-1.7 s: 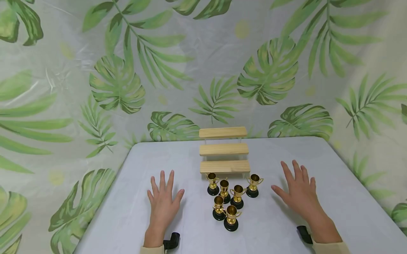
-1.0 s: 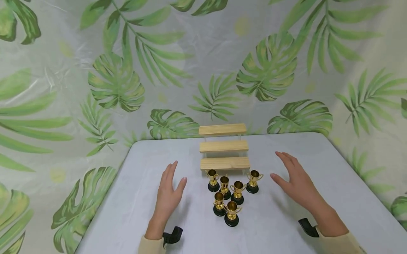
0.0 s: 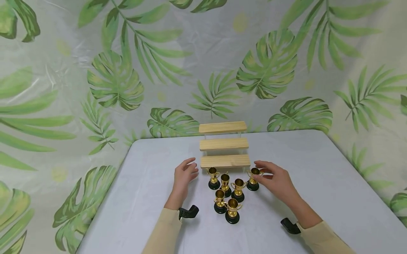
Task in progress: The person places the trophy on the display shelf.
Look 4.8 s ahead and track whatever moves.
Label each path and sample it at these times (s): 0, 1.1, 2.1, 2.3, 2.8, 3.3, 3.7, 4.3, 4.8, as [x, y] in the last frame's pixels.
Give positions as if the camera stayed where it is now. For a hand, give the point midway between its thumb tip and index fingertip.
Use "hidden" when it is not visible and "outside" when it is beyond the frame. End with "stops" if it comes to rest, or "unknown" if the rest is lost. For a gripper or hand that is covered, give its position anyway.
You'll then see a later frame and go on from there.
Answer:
small gold trophy with black base: [254, 179] [254, 179] [254, 179] [253, 179] [253, 178] [252, 172] [250, 167] [247, 156] [239, 145]
right hand: [255, 168] [253, 171] [253, 172] [253, 172] [253, 171] [252, 165] [250, 159] [248, 148] [241, 138]

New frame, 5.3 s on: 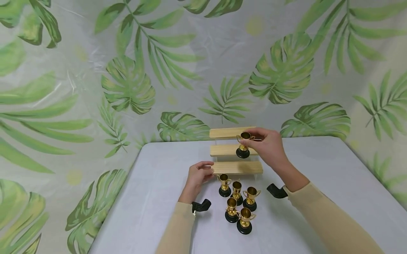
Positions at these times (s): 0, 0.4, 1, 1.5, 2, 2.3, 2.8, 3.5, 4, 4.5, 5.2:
small gold trophy with black base: [244, 145] [238, 139] [231, 132] [226, 128] [222, 126] [221, 123] stops
right hand: [245, 136] [238, 130] [231, 123] [226, 119] [222, 116] [220, 114] [217, 112] [218, 115] [218, 114] [221, 110] [227, 111]

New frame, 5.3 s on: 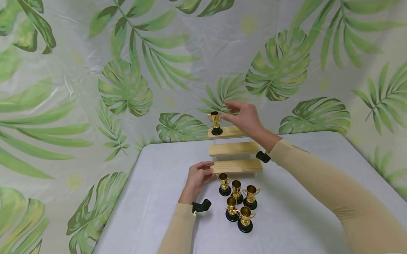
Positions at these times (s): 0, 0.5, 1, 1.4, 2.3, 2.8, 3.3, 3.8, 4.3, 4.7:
right hand: [225, 110] [230, 116] [235, 127] [238, 142] [245, 172] [248, 184] [251, 190] stops

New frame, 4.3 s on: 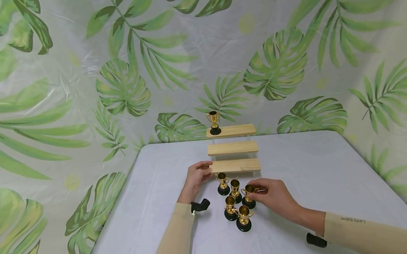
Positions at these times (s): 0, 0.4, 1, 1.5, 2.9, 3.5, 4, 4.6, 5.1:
small gold trophy with black base: [249, 196] [250, 196] [253, 193] [255, 190] [252, 175] [250, 167] [247, 161] [245, 151] [242, 139]
right hand: [249, 190] [250, 190] [253, 186] [255, 182] [256, 167] [254, 160] [251, 154] [249, 144] [247, 133]

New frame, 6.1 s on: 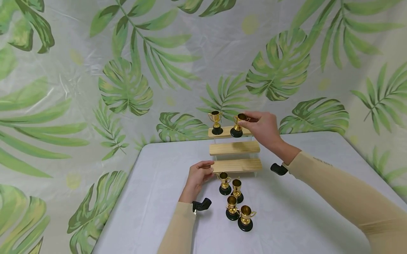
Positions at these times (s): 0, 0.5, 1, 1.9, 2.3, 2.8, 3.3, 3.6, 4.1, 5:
small gold trophy with black base: [238, 126] [236, 122] [233, 121] stops
right hand: [242, 118] [239, 114] [234, 113] [232, 111] [231, 112] [230, 112] [231, 113] [231, 112] [233, 109] [244, 110]

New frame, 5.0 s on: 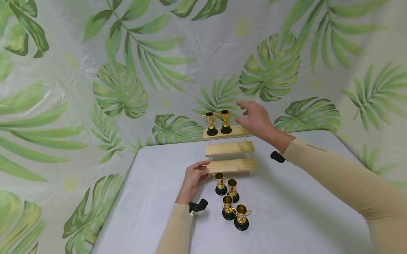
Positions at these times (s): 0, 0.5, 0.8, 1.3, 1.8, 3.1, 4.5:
right hand: [238, 111] [243, 120] [243, 126] [244, 140] [246, 158] [248, 196] [240, 208]

